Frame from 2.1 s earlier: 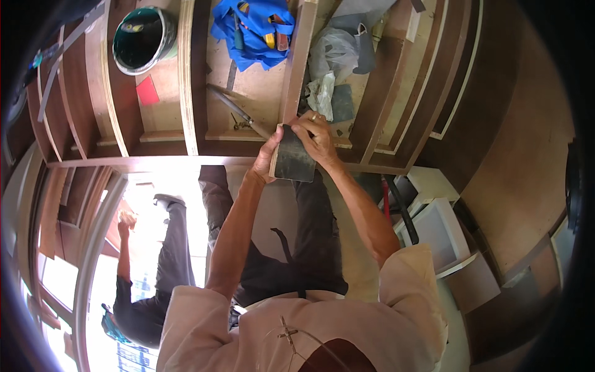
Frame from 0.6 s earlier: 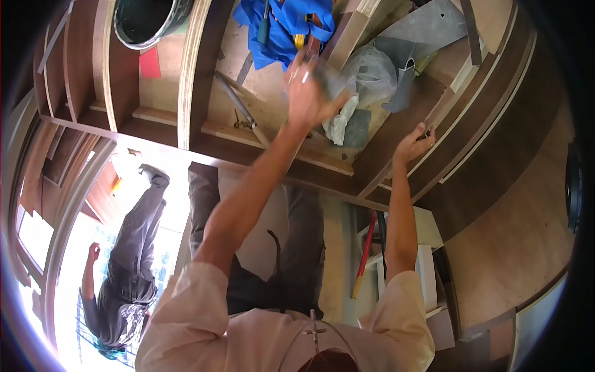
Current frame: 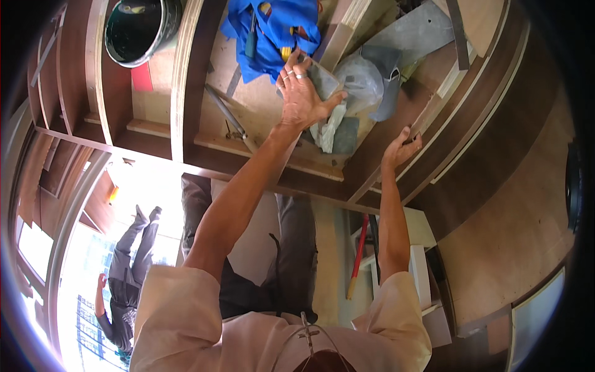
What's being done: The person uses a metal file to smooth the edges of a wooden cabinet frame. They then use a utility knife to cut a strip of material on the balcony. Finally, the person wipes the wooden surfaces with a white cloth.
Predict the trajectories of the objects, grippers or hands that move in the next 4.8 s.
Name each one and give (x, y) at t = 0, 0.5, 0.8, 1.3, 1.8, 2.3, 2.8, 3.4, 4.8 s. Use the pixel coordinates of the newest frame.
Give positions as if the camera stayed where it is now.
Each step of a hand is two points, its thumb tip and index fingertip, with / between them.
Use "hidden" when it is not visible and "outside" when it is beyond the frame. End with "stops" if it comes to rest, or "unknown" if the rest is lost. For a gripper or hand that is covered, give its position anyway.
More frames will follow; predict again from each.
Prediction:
dark gray sanding block: (319, 79) (349, 25) (344, 38) (325, 54) (277, 144) (281, 129) (273, 145) (272, 139) (294, 102)
left hand: (348, 79)/(309, 41) (358, 57)/(321, 23) (364, 53)/(328, 13) (347, 75)/(309, 38) (306, 132)/(274, 98) (297, 154)/(271, 122) (289, 163)/(266, 133) (286, 161)/(262, 132) (319, 109)/(283, 76)

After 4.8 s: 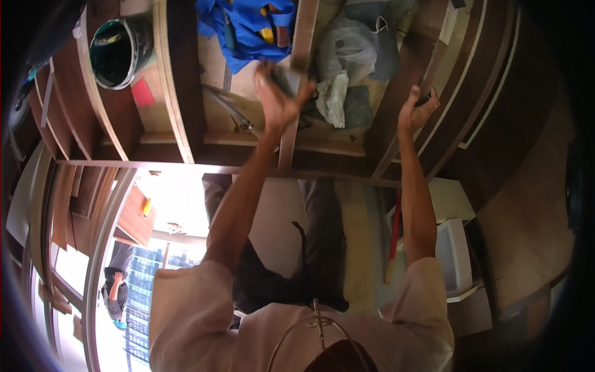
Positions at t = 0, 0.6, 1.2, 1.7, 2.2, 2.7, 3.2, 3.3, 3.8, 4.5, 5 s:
dark gray sanding block: (286, 81) (294, 32) outside (293, 35) (277, 119) (275, 130) (282, 114) (273, 142) (279, 130) (235, 57) (221, 66)
left hand: (314, 82)/(269, 58) (323, 45)/(275, 21) (332, 16)/outside (320, 52)/(278, 24) (305, 116)/(275, 89) (303, 129)/(270, 99) (307, 139)/(275, 105) (303, 146)/(272, 113) (299, 150)/(272, 123) (267, 56)/(233, 46) (248, 65)/(209, 54)
right hand: (414, 85)/(433, 89) (414, 86)/(432, 89) (413, 86)/(432, 89) (413, 84)/(432, 89) (414, 85)/(435, 89) (415, 86)/(435, 88) (419, 87)/(436, 88) (419, 86)/(436, 88) (418, 85)/(436, 87) (364, 113)/(384, 98) (321, 62)/(313, 35)

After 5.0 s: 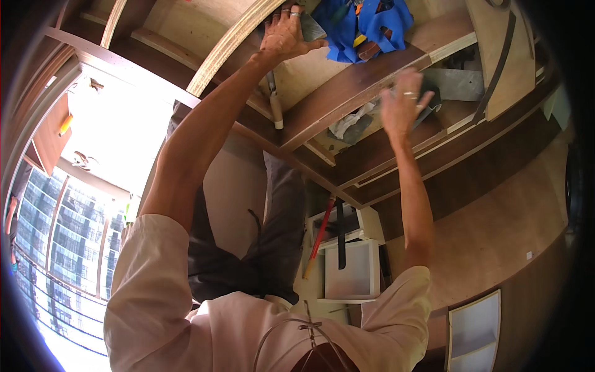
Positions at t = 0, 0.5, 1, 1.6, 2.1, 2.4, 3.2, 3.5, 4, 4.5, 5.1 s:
left hand: (322, 44)/(295, 5) (328, 45)/(301, 2) (315, 65)/(300, 27) (271, 83)/(257, 63) (268, 89)/(256, 69) (273, 102)/(262, 83) (376, 175)/(375, 159) (416, 236)/(423, 207) (275, 111)/(287, 57) (115, 162)/(111, 131) (112, 144)/(114, 109)
right hand: (379, 92)/(392, 73) (417, 54)/(427, 39) (315, 153)/(307, 130) (345, 129)/(340, 108) (301, 160)/(293, 141) (331, 138)/(321, 121) (412, 213)/(417, 183) (403, 201)/(397, 174) outside unknown

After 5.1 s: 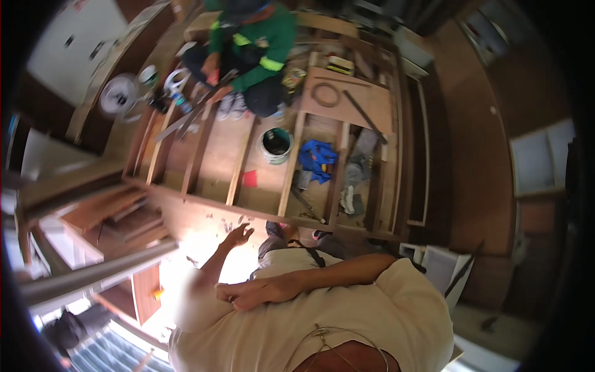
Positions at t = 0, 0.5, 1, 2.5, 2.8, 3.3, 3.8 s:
white cloth: (348, 199) (348, 199) (348, 199) (368, 199) (362, 195) (347, 175) (346, 171)
left hand: (253, 231)/(247, 224) (261, 223)/(255, 218) (256, 233)/(251, 230) (362, 209)/(357, 207) (357, 196)/(355, 199) (325, 168)/(324, 170) (310, 140)/(309, 143)
right hand: (234, 303)/(234, 308) (241, 291)/(222, 297) (250, 280)/(244, 294) (367, 210)/(366, 208) (370, 203)/(373, 195) (347, 169)/(348, 168) (349, 162)/(351, 161)

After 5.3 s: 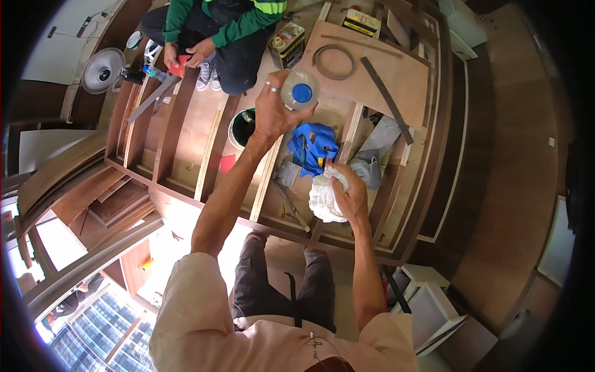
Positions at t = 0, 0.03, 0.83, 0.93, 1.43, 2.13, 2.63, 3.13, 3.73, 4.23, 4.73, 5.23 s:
white cloth: (327, 195) (327, 197) (243, 318) (221, 335) (183, 357) (264, 335) (284, 356) outside outside (288, 368) (269, 352) (257, 334)
clear plastic bottle: (298, 91) (298, 90) (200, 215) (176, 223) (121, 252) (234, 271) (236, 300) hidden outside (213, 299) (224, 302) (220, 291)
blue bottle cap: (301, 93) (301, 92) (156, 300) (134, 317) (105, 339) (199, 329) (231, 371) outside outside outside (226, 359) (228, 335)
left hand: (313, 102)/(289, 75) (313, 102)/(289, 74) (232, 254)/(161, 197) (211, 261)/(126, 220) (162, 296)/(73, 269) (246, 301)/(216, 258) (251, 333)/(229, 293) unknown
right hand: (334, 180)/(332, 168) (334, 180)/(332, 168) (170, 308)/(161, 293) (147, 323)/(124, 316) (125, 347)/(91, 350) (205, 326)/(212, 311) (252, 354)/(229, 341) (316, 344)/(340, 319) outside (242, 366)/(235, 359) (241, 351)/(249, 341) (231, 331)/(249, 319)

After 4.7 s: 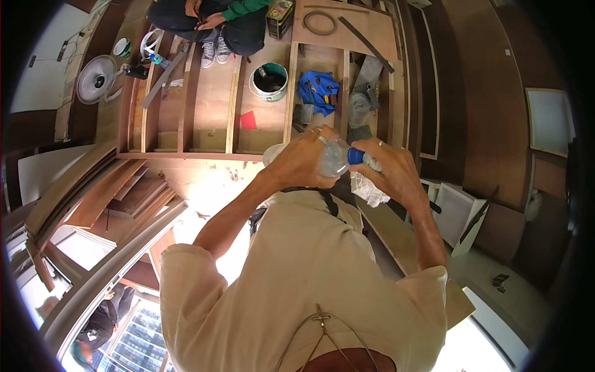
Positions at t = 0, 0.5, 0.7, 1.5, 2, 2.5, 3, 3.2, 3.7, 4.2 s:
white cloth: (368, 185) (345, 194) (338, 191) (341, 180) (349, 172) (370, 144) (361, 126) stops
clear plastic bottle: (316, 157) (302, 167) (299, 166) (306, 154) (330, 134) (342, 113) (327, 116) (323, 118) stops
blue bottle cap: (355, 155) (336, 165) (333, 162) (339, 152) (355, 137) (338, 117) (327, 123) (326, 126) (331, 128) (333, 125)
yellow utility knife: (326, 99) (326, 99) (326, 99) (326, 99) (326, 99) (326, 99) (326, 99) (327, 100) (327, 102) (338, 92)
left hand: (337, 181)/(334, 140) (320, 184)/(319, 152) (317, 182)/(313, 148) (323, 173)/(317, 139) (337, 155)/(338, 124) (347, 126)/(333, 108) (334, 126)/(320, 115) (332, 127)/(317, 119) (332, 133)/(317, 123) (332, 133)/(321, 122)
right hand: (353, 173)/(359, 151) (331, 178)/(342, 161) (326, 171)/(337, 155) (334, 160)/(342, 149) (351, 138)/(357, 134) (374, 122)/(375, 125) (340, 108)/(339, 106) (328, 102)/(326, 101) (323, 105)/(326, 106) (335, 89)/(338, 91)

